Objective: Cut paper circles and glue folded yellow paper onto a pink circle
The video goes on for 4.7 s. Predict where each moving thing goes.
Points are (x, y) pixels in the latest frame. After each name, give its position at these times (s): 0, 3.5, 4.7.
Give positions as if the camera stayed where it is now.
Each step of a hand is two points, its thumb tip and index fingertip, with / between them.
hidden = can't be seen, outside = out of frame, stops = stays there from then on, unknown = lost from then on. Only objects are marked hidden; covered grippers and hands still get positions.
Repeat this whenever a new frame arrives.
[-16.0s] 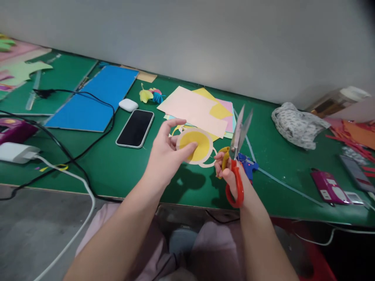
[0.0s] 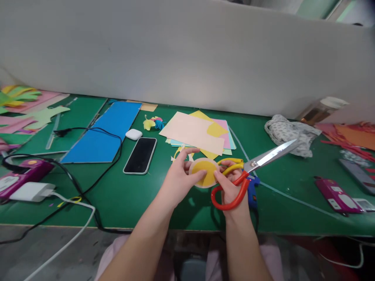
red and yellow handled scissors: (246, 169) (215, 191) (214, 194)
yellow paper circle: (204, 173) (192, 174) (188, 176)
pale pink paper circle: (204, 173) (189, 173) (186, 175)
left hand: (207, 171)/(200, 152) (191, 173)/(183, 140) (191, 172)/(183, 142)
right hand: (214, 170)/(223, 164) (204, 224)/(202, 177) (226, 230)/(203, 180)

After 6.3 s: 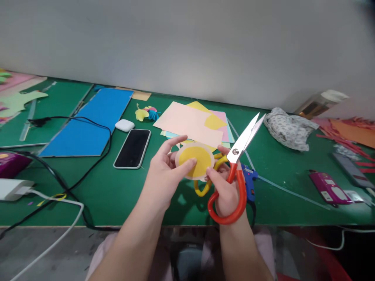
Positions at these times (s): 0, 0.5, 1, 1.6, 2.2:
red and yellow handled scissors: (233, 160) (236, 149) (220, 157) (213, 154) (212, 154)
yellow paper circle: (195, 161) (191, 158) (182, 159) (179, 170) (155, 168)
pale pink paper circle: (195, 161) (191, 158) (182, 160) (182, 185) (182, 185)
left hand: (198, 159)/(186, 138) (195, 158)/(183, 137) (183, 160)/(179, 146) (179, 171)/(178, 176) (156, 168)/(154, 160)
right hand: (208, 167)/(219, 148) (215, 156)/(221, 138) (209, 157)/(211, 149) (202, 158)/(206, 149) (203, 159)/(205, 150)

